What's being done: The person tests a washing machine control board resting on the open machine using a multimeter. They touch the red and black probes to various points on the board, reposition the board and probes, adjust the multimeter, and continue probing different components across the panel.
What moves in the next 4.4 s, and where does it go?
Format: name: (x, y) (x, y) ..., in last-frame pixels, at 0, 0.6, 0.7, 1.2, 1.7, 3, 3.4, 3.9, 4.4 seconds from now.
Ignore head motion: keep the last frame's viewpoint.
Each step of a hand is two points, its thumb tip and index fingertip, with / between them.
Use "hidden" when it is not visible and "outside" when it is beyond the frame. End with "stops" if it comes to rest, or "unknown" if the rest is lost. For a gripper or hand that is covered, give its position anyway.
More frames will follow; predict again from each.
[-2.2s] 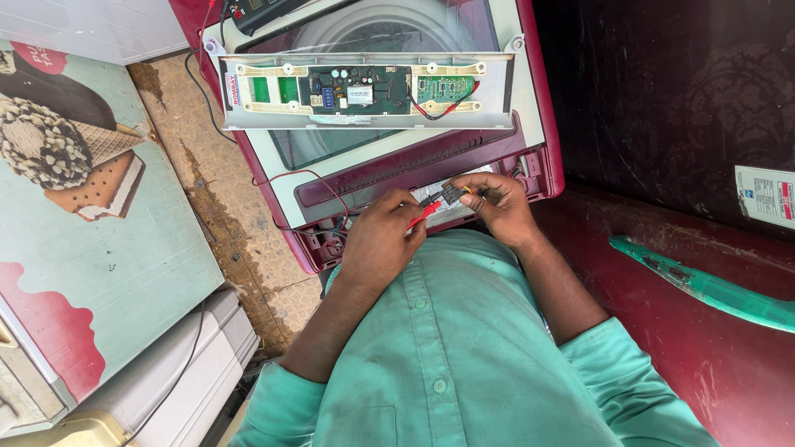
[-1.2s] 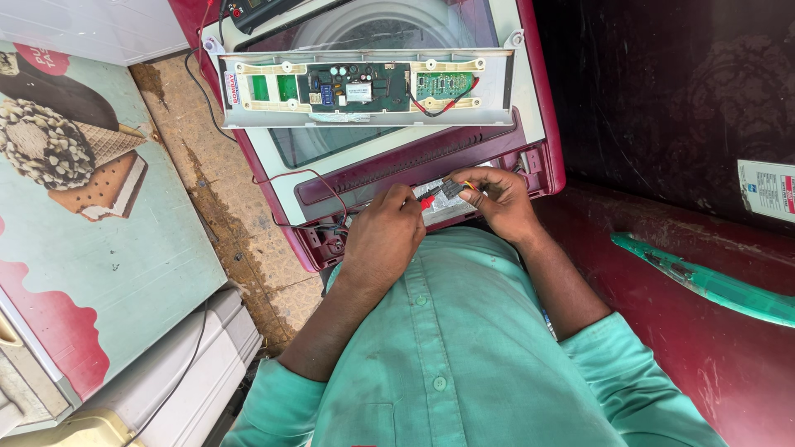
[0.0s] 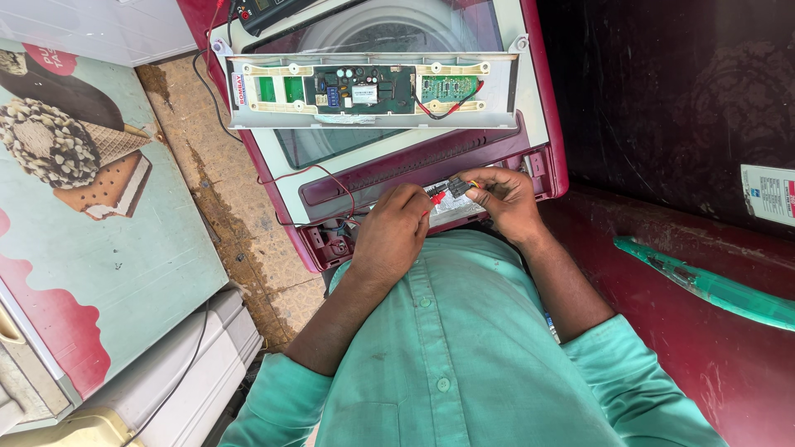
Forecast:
red multimeter probe: (436, 200) (424, 212) (416, 217) (412, 214) (317, 226) (147, 239) (120, 155) (55, 68) (89, 40)
black multimeter probe: (435, 190) (428, 200) (424, 202) (419, 217) (326, 218) (155, 231) (133, 149) (71, 62) (106, 37)
black wire connector: (458, 186) (455, 193) (455, 192) (450, 206) hidden (432, 215) stops
clamp multimeter with orange jaws: (271, 10) (271, 10) (271, 10) (271, 10) (271, 10) (271, 10) (271, 10) outside outside
left hand: (427, 215)/(425, 207) (421, 223)/(421, 200) (413, 223)/(412, 200) (416, 227)/(410, 213) (327, 225)/(334, 219) (158, 241)/(176, 219) (132, 159)/(147, 147) (70, 71)/(88, 64) (102, 51)/(119, 51)
right hand: (465, 190)/(460, 175) (461, 196)/(456, 181) (462, 198)/(457, 183) (455, 212)/(451, 198) (432, 233)/(424, 213) (246, 244)/(238, 223) (313, 125)/(309, 103) (370, 37)/(364, 11) (371, 49)/(362, 14)

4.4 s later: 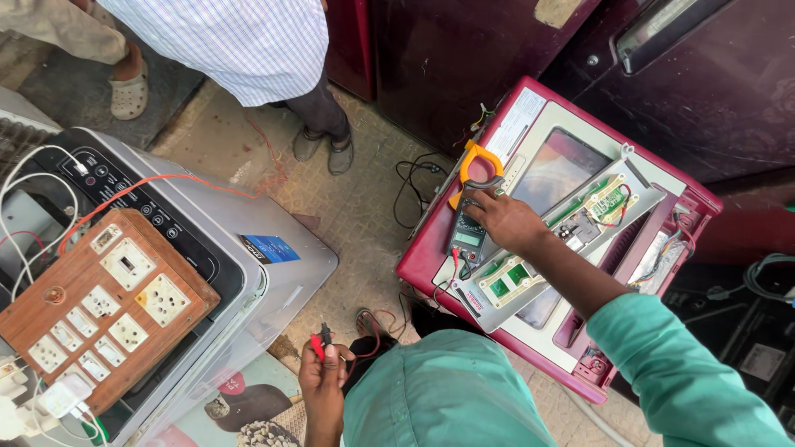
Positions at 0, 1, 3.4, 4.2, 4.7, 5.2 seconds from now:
red multimeter probe: (318, 346) (325, 357) (371, 271) (439, 261) stops
black multimeter probe: (325, 337) (334, 347) (382, 270) (432, 261) stops
clamp multimeter with orange jaws: (473, 211) (475, 210) (464, 225) (477, 229) stops
left hand: (331, 347)/(334, 340) (337, 357)/(340, 349) (385, 280)/(389, 269) (449, 267)/(447, 265) (449, 267)/(453, 264) (448, 269)/(459, 258)
right hand: (490, 219)/(467, 205) (488, 225)/(465, 222) unknown

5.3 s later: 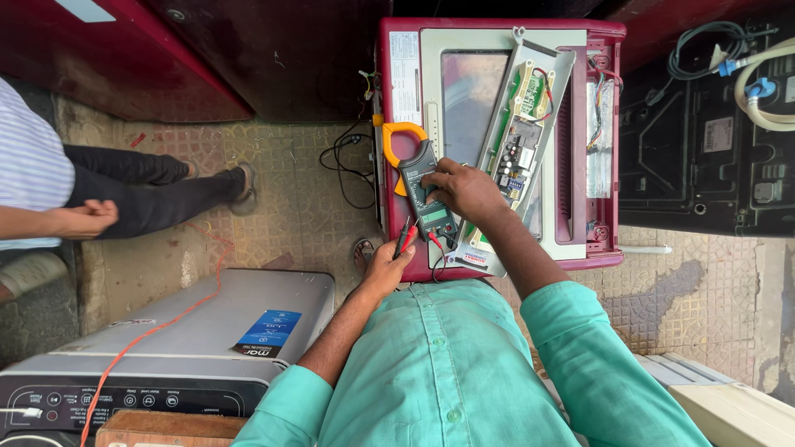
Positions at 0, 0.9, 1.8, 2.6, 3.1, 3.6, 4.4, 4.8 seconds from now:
red multimeter probe: (409, 240) (408, 242) (404, 245) (379, 252) (368, 255) (389, 252) stops
black multimeter probe: (401, 241) (400, 243) (395, 246) (368, 254) (359, 261) (379, 257) stops
left hand: (421, 240)/(423, 222) (420, 246)/(423, 224) (416, 247)/(420, 228) (389, 256)/(395, 236) (379, 258)/(384, 239) (400, 254)/(402, 231) stops
right hand: (424, 199)/(420, 182) (425, 198)/(420, 178) (424, 200)/(421, 178) (483, 246)/(482, 238) (466, 225)/(464, 214) (421, 199)/(414, 192) stops

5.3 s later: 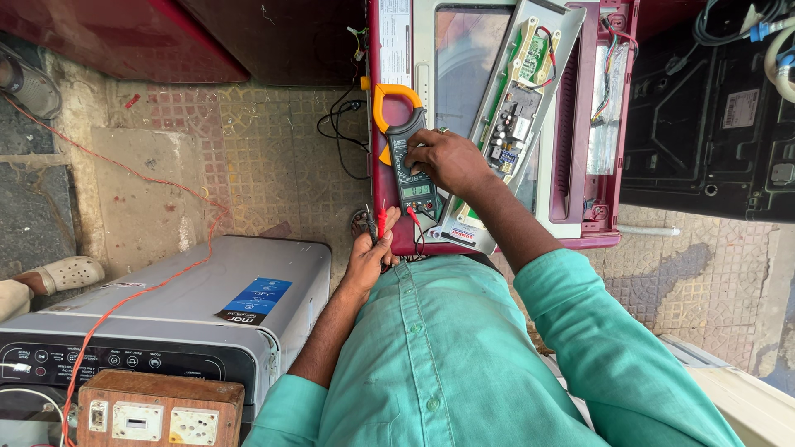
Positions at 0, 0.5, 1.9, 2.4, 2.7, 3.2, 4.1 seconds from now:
red multimeter probe: (381, 223) (383, 223) (389, 231) (407, 247) (401, 234) (434, 211) (461, 187)
black multimeter probe: (371, 227) (373, 226) (376, 233) (414, 249) (482, 231) (540, 212) (493, 198)
left hand: (392, 225)/(397, 205) (394, 226)/(398, 204) (391, 239)/(403, 243) (424, 264)/(441, 252) (415, 244)/(419, 230) (434, 229)/(425, 208) (463, 205)/(456, 194)
right hand: (413, 168)/(403, 162) (413, 168)/(404, 162) (417, 286)/(417, 265) (422, 284)/(426, 267) (477, 250)/(483, 230) (546, 225)/(542, 197) (501, 222)/(496, 191)

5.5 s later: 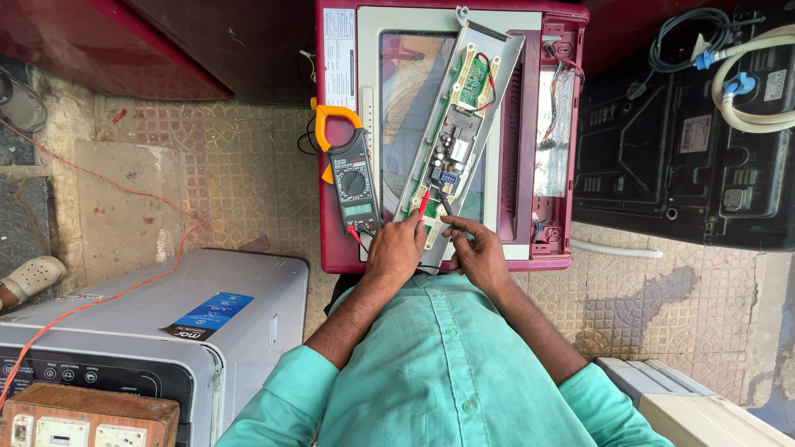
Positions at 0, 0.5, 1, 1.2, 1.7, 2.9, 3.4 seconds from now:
red multimeter probe: (424, 204) (424, 203) (424, 203) (427, 208) (430, 214) (431, 207) (441, 159)
black multimeter probe: (447, 209) (447, 207) (446, 205) (450, 211) (475, 226) (504, 196) (485, 159)
left hand: (424, 223)/(418, 214) (423, 223)/(419, 217) (424, 223)/(419, 216) (425, 229)/(420, 219) (428, 233)/(422, 212) (437, 236)/(442, 214) (440, 190)/(450, 161)
right hand: (453, 234)/(444, 221) (453, 234)/(444, 219) (454, 235)/(444, 220) (458, 238)/(448, 224) (475, 231)/(469, 209) (530, 209)/(503, 192) (494, 172)/(499, 168)

